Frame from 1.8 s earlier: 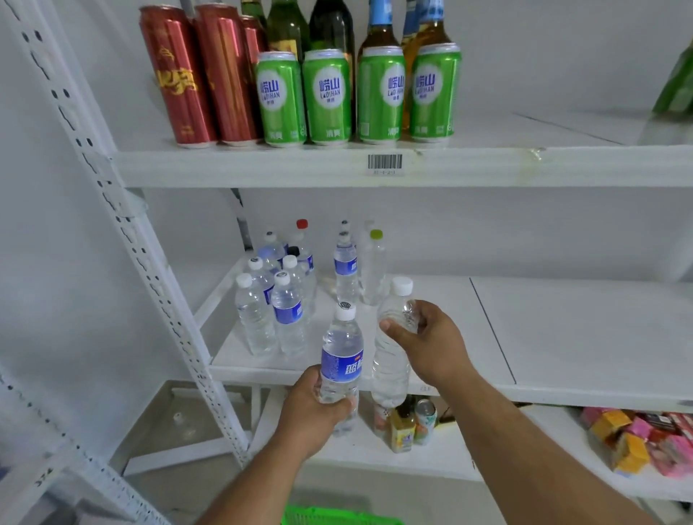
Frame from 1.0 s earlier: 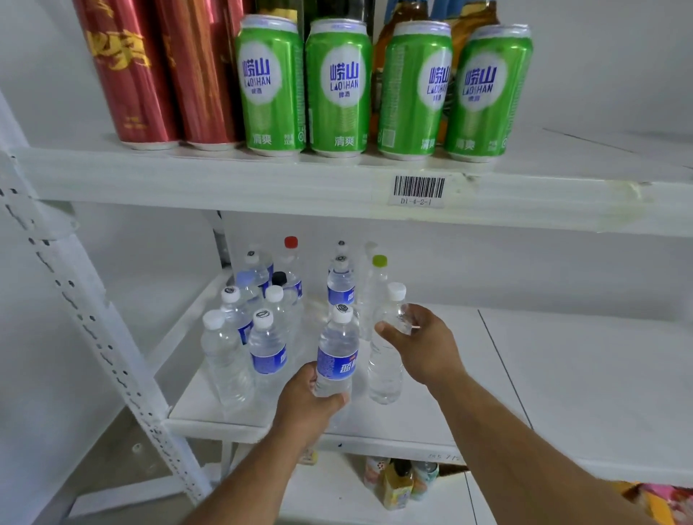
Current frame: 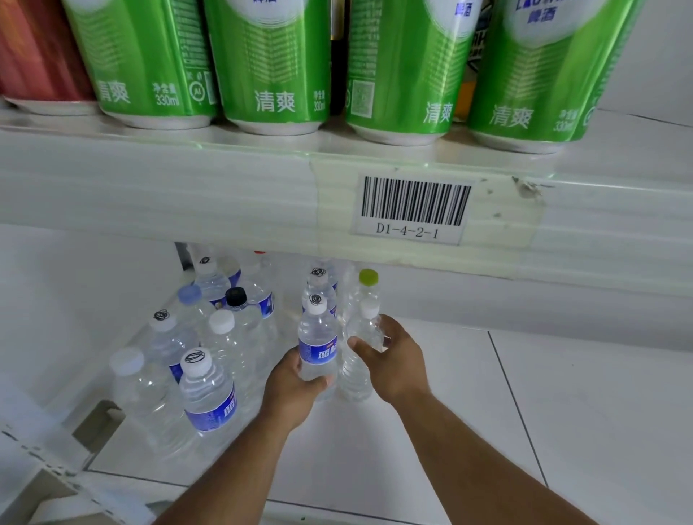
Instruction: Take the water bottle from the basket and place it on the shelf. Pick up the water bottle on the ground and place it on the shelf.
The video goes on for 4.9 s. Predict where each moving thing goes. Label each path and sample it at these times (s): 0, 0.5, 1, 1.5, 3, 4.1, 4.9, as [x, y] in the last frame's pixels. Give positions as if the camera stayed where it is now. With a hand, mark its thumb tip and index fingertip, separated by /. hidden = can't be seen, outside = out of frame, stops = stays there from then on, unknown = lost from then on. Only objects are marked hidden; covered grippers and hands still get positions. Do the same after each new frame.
left hand: [331, 379]/[316, 350] [329, 377]/[311, 346] [321, 424]/[305, 380] outside/[371, 503] outside outside outside
right hand: [351, 338]/[371, 319] [352, 338]/[372, 313] [360, 381]/[395, 361] outside outside outside outside

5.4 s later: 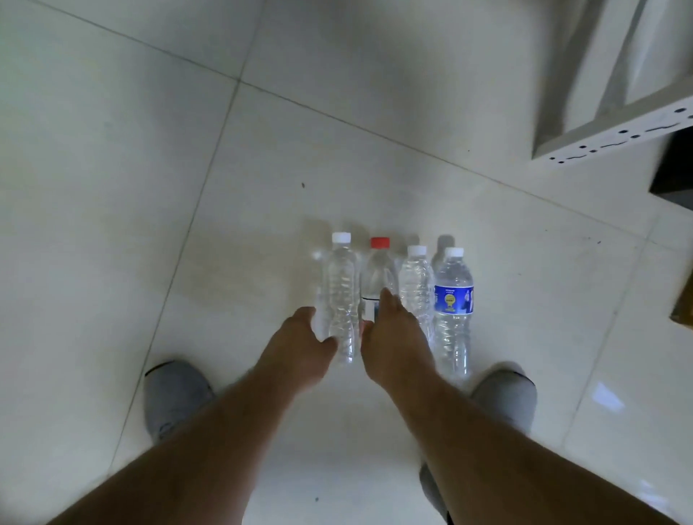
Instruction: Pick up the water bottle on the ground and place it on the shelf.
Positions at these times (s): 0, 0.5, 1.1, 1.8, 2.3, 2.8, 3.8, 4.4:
clear ribbed white-cap bottle: [342, 298] [310, 296] [293, 291] hidden hidden hidden hidden hidden
red-cap water bottle: [377, 290] [349, 305] [345, 297] hidden hidden hidden hidden hidden
left hand: [335, 335]/[310, 305] [326, 313]/[297, 298] [309, 321]/[295, 312] unknown
right hand: [372, 326]/[385, 293] [351, 283]/[372, 270] [322, 264]/[340, 267] unknown

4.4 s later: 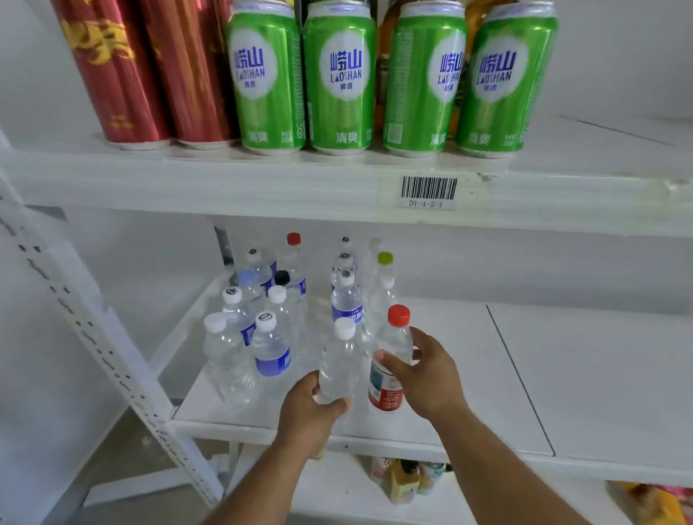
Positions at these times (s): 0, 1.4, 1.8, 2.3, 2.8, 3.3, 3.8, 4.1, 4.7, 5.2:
clear ribbed white-cap bottle: [339, 368] [343, 340] stops
red-cap water bottle: [391, 358] [386, 342] stops
left hand: [353, 396]/[336, 377] [357, 409]/[338, 376] outside/[449, 467] outside outside outside outside outside outside outside
right hand: [378, 349]/[392, 333] [387, 378]/[410, 366] outside/[509, 488] outside outside outside outside outside outside outside

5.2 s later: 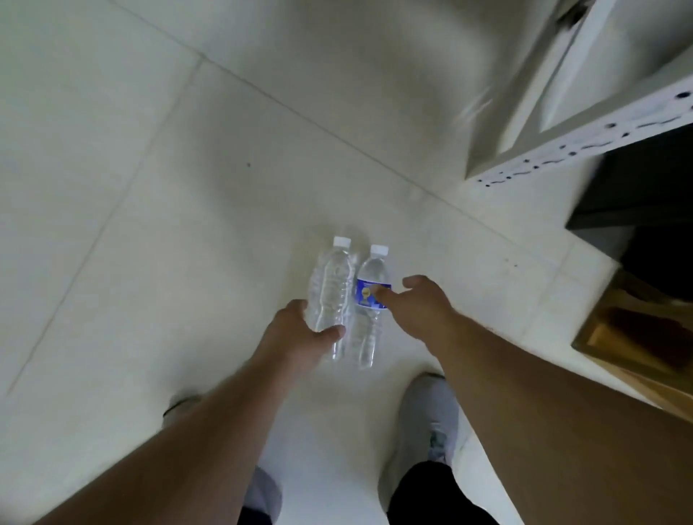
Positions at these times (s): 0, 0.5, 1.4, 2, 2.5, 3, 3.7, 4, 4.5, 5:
left hand: [345, 329]/[304, 303] [343, 324]/[326, 319] unknown
right hand: [374, 285]/[404, 281] [369, 284]/[377, 288] unknown

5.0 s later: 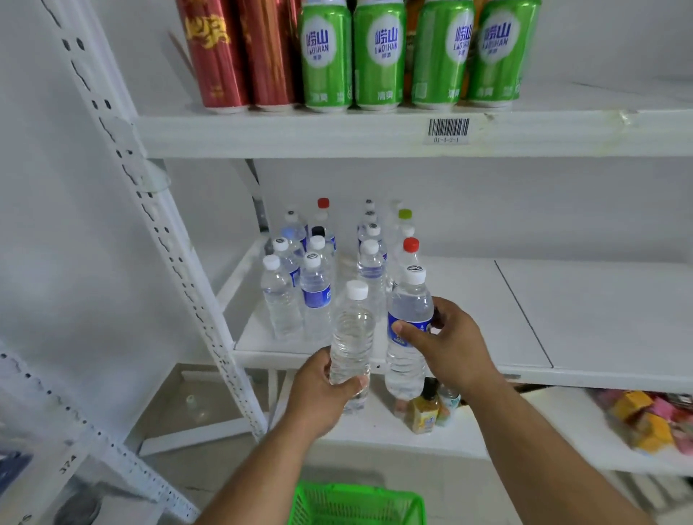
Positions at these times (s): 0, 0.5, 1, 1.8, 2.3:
clear ribbed water bottle: [352, 345] [361, 322] [370, 302] stops
blue-and-yellow-label water bottle: [408, 332] [412, 314] [411, 290] stops
left hand: [363, 381]/[354, 360] [371, 350]/[360, 329] [380, 325]/[369, 307] stops
right hand: [400, 325]/[410, 303] [404, 313]/[413, 293] [403, 291]/[411, 273] [401, 295]/[411, 277] [401, 299]/[413, 276]

